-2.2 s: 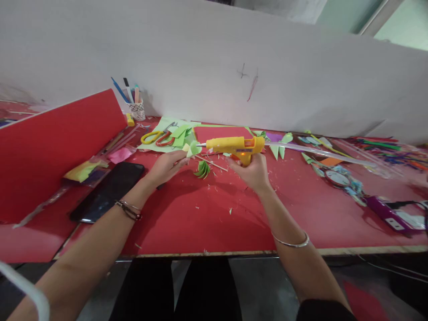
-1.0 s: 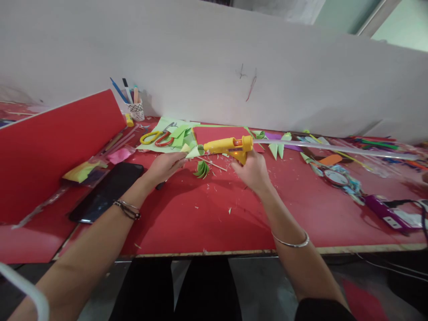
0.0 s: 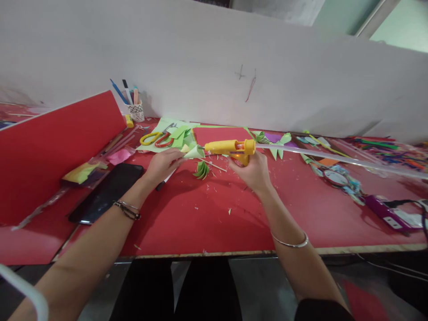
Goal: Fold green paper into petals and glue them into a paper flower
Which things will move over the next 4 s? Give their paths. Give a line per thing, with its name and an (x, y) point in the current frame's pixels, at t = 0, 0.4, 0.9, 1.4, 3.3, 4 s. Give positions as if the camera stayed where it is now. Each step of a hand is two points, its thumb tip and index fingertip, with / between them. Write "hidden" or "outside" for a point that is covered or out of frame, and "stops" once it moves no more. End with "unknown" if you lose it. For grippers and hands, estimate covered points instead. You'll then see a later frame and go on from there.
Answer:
yellow hot glue gun: (235, 148) (234, 150) (235, 148) (240, 145) (284, 162) (284, 162)
left hand: (185, 160)/(185, 160) (183, 156)/(186, 154) (181, 155)/(183, 151) (181, 155)/(183, 152) (190, 157)/(189, 167) (193, 166)/(194, 173)
right hand: (230, 158)/(235, 154) (228, 158)/(233, 155) (230, 158)/(235, 155) (232, 154)/(238, 150) (212, 171)/(215, 165) (185, 154)/(188, 161)

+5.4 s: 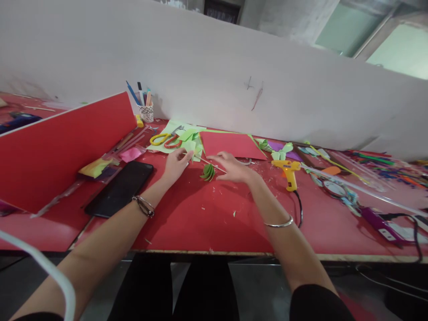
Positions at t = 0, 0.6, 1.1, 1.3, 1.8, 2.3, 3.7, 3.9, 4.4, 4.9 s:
light green paper cone: (197, 152) (197, 152) (202, 156) (204, 159) (207, 164) (207, 164) (208, 171) stops
green folded paper petal cluster: (208, 172) (213, 165) (223, 165) (223, 165) (224, 164) (223, 165) (217, 166) stops
left hand: (194, 151)/(189, 159) (195, 153)/(190, 160) (203, 164)/(197, 168) (205, 166)/(199, 169) (208, 170)/(200, 172) (208, 171)/(203, 171) (211, 177)/(213, 172) (211, 176)/(211, 172) (210, 175)/(210, 174) (210, 176)/(208, 176)
right hand: (218, 177)/(208, 158) (210, 171)/(208, 166) (225, 165)/(225, 161) (225, 166)/(225, 162) (226, 165)/(225, 157) (227, 164)/(224, 160) (219, 168)/(220, 165) (218, 169)/(219, 166) (219, 169)/(216, 165) (218, 170)/(216, 168)

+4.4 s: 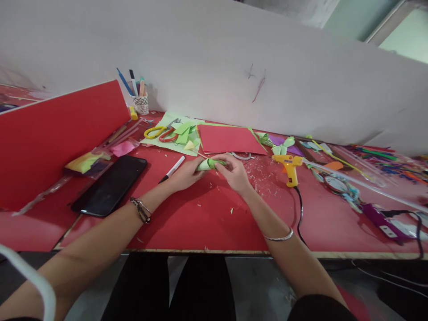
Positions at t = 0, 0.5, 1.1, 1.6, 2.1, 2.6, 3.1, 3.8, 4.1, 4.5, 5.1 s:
left hand: (206, 171)/(206, 170) (206, 171)/(204, 172) (207, 172)/(206, 171) (206, 173)/(206, 174) (205, 173)/(207, 172) (204, 181)/(199, 181) (204, 177)/(202, 178) stops
right hand: (216, 164)/(212, 160) (214, 166)/(212, 163) (213, 168)/(211, 164) (212, 172)/(209, 169) (211, 172)/(207, 170) (210, 173)/(208, 170) (209, 173)/(207, 171) (210, 170)/(210, 168) stops

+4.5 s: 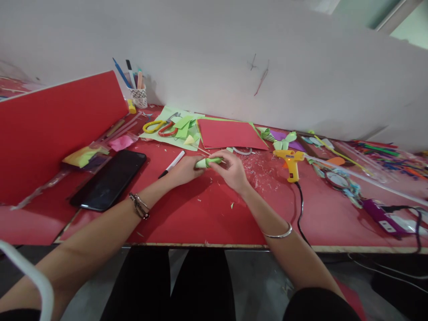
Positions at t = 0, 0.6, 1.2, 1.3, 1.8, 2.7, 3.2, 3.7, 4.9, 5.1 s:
left hand: (203, 170)/(203, 171) (204, 170)/(204, 171) (203, 172)/(201, 173) (202, 175)/(199, 175) (202, 180)/(197, 180) (201, 174)/(202, 173) (202, 171)/(204, 169) (207, 179)/(193, 181) (206, 169)/(206, 167) (207, 169)/(206, 168)
right hand: (210, 163)/(209, 160) (210, 164)/(209, 162) (212, 166)/(207, 156) (211, 168)/(207, 158) (209, 171)/(205, 166) (208, 168)/(208, 170) (210, 165)/(207, 161) (209, 169)/(206, 163) (212, 162)/(209, 157) (212, 162)/(210, 158)

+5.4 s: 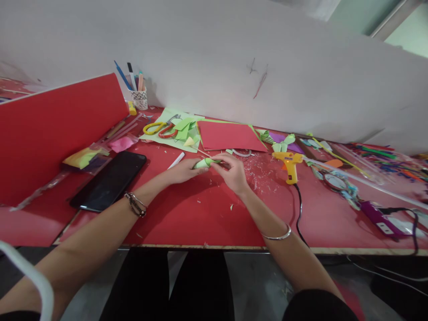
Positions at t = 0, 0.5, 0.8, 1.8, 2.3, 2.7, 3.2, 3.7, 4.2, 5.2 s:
light green paper cone: (201, 164) (200, 167) (199, 167) (206, 160) (225, 153) (216, 163) (214, 171) (216, 175) (207, 172) (202, 163)
green folded paper petal cluster: (211, 161) (210, 162) (210, 163) (211, 152) (228, 142) (214, 153) (215, 166) (217, 170) (208, 168) (208, 155)
left hand: (207, 169)/(205, 172) (207, 177)/(203, 177) (207, 177)/(208, 173) (206, 171)/(210, 171) (213, 170)/(207, 177) (211, 165)/(210, 166) (216, 174)/(217, 169) (215, 176)/(219, 170) (211, 173)/(217, 155) (201, 171)/(193, 144)
right hand: (211, 164)/(209, 161) (212, 165)/(209, 161) (209, 170)/(205, 156) (204, 167)/(201, 165) (224, 153)/(217, 152) (210, 170)/(207, 168) (203, 177)/(202, 176) (208, 176)/(207, 175) (209, 173)/(205, 173) (219, 156)/(211, 150)

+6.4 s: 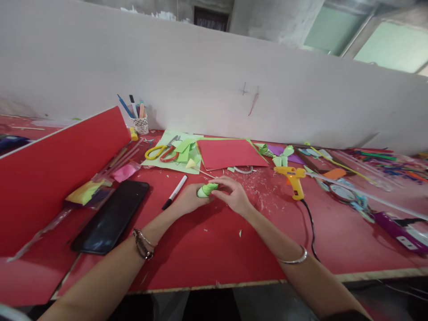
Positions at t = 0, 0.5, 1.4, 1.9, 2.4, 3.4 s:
left hand: (213, 197)/(211, 197) (212, 200)/(213, 191) (212, 199)/(211, 188) (210, 199)/(212, 178) (209, 194)/(205, 168) (210, 196)/(212, 170)

